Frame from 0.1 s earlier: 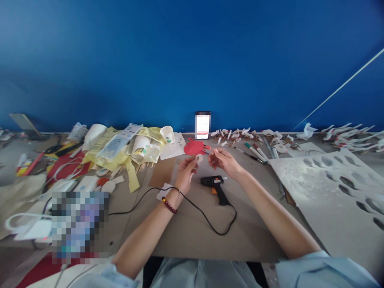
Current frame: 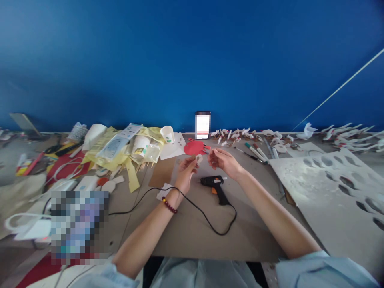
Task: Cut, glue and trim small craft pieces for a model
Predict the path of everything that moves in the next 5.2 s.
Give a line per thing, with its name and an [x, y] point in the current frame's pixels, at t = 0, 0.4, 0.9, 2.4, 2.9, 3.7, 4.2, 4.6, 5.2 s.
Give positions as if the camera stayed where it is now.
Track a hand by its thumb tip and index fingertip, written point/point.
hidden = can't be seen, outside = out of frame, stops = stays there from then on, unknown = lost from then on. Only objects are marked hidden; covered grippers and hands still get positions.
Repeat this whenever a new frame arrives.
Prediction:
small white craft piece: [199, 158] [201, 170] [203, 168] [202, 170] [202, 171] [201, 165] [202, 163] [202, 160] [230, 147]
left hand: [198, 160]/[195, 159] [200, 170]/[196, 161] [202, 164]/[203, 159] [191, 162]/[192, 164] [188, 159]/[190, 163] [199, 167]/[198, 157] [200, 166]/[201, 160] [201, 164]/[198, 158] [195, 164]/[195, 159]
right hand: [213, 150]/[211, 155] [211, 153]/[209, 157] [205, 161]/[202, 163] [204, 162]/[198, 161] [205, 161]/[207, 161] [205, 168]/[204, 167] [205, 164]/[201, 162] [203, 162]/[203, 161] [232, 148]/[229, 146]

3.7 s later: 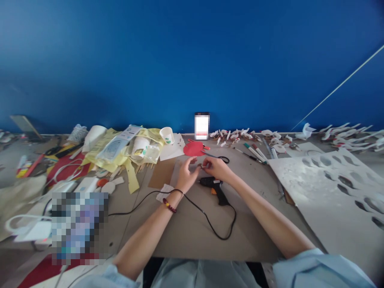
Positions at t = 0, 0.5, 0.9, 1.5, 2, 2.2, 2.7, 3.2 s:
small white craft piece: [200, 166] [201, 164] [201, 161] [229, 148] stops
black hot glue gun: [214, 186] [214, 186] [214, 186] [214, 186] [214, 186] [214, 186] [215, 185] [207, 175]
left hand: [198, 167]/[197, 158] [200, 167]/[201, 160] [201, 165]/[198, 159] [194, 165]/[195, 160] [194, 165]/[195, 160] [194, 166]/[195, 160] [197, 167]/[200, 162] [197, 174]/[199, 172]
right hand: [205, 169]/[203, 167] [204, 165]/[200, 162] [203, 163]/[202, 161] [231, 148]/[228, 146] [232, 148]/[229, 144] [234, 150]/[233, 146] [215, 191]/[228, 197] [203, 180]/[213, 186]

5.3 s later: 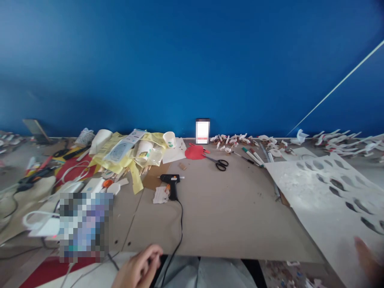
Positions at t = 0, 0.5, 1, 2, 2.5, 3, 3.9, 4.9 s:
white foam sheet with cutouts: [332, 206] [292, 211] [259, 216] [239, 224] [238, 219] [232, 213] [218, 207] [227, 193]
black-handled scissors: [218, 163] [218, 163] [218, 163] [218, 164] [220, 161] [261, 164] [277, 179] [279, 183]
pen with black grip: [244, 158] [244, 158] [244, 158] [244, 158] [244, 158] [244, 158] [244, 158] [261, 177]
left hand: [160, 252]/[166, 246] [187, 221]/[195, 212] [190, 228]/[197, 212] [204, 243]/[214, 234] [215, 257]/[213, 223] [205, 244]/[205, 218] [190, 236]/[193, 214] [204, 216]/[202, 197]

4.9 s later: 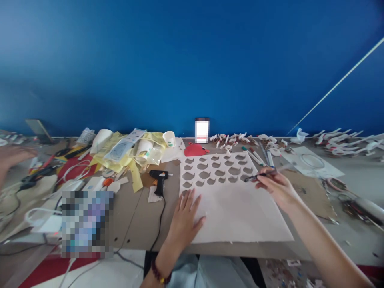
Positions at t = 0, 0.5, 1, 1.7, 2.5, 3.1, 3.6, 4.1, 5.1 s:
pen with black grip: [260, 175] [249, 243] [314, 221] [219, 204] [215, 206] [215, 208] [218, 195] [216, 199] [216, 202]
pen cap: [247, 179] [215, 253] [178, 241] [207, 230] [204, 228] stops
left hand: [203, 215]/[202, 195] [223, 259]/[216, 257] [179, 239]/[180, 253] [202, 231]/[207, 226] stops
right hand: [258, 176]/[260, 174] [223, 249]/[227, 258] [283, 212]/[276, 211] [208, 200]/[207, 197] [206, 201]/[203, 199] [206, 204]/[202, 201] [208, 197]/[204, 195] [206, 199]/[201, 196] [208, 203]/[203, 201]

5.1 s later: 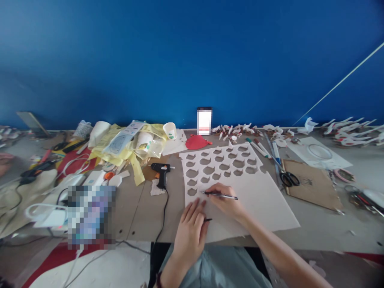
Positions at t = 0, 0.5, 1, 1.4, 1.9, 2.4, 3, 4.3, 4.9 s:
pen with black grip: [220, 195] [223, 196] [224, 193] [223, 192] [226, 194] [229, 193] stops
right hand: [212, 195]/[206, 193] [214, 196]/[209, 195] [213, 190]/[209, 188] [213, 191]/[209, 188] [217, 193]/[212, 190] [220, 191]/[216, 190] [220, 190]/[216, 188] [221, 190]/[217, 191] [222, 191]/[218, 192]

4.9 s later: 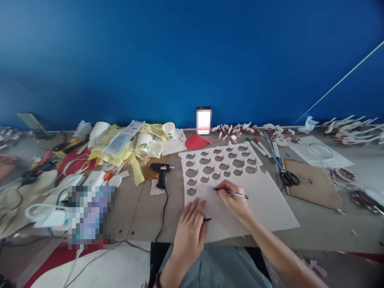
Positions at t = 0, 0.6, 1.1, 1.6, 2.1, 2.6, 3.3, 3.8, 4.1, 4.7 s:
pen with black grip: [231, 193] [229, 196] [230, 195] [225, 196] [225, 196] [228, 196] [240, 192] [233, 214] [231, 222] [268, 198]
pen cap: [208, 219] [208, 220] [208, 219] [208, 219] [208, 219] [208, 219] [201, 216] [200, 224] [208, 229] [261, 207]
left hand: [203, 222]/[208, 219] [204, 222]/[208, 218] [204, 222]/[208, 217] [204, 222]/[208, 217] [204, 222]/[208, 216] [204, 222]/[208, 218] [203, 216]/[202, 216] [208, 221]/[207, 218] [208, 229]/[208, 232] [177, 211]/[179, 210]
right hand: [222, 191]/[218, 192] [219, 194]/[215, 195] [219, 193]/[215, 195] [215, 195]/[209, 194] [216, 195]/[210, 195] [218, 194]/[213, 196] [228, 190]/[229, 193] [221, 218]/[220, 217] [220, 228]/[219, 226] unknown

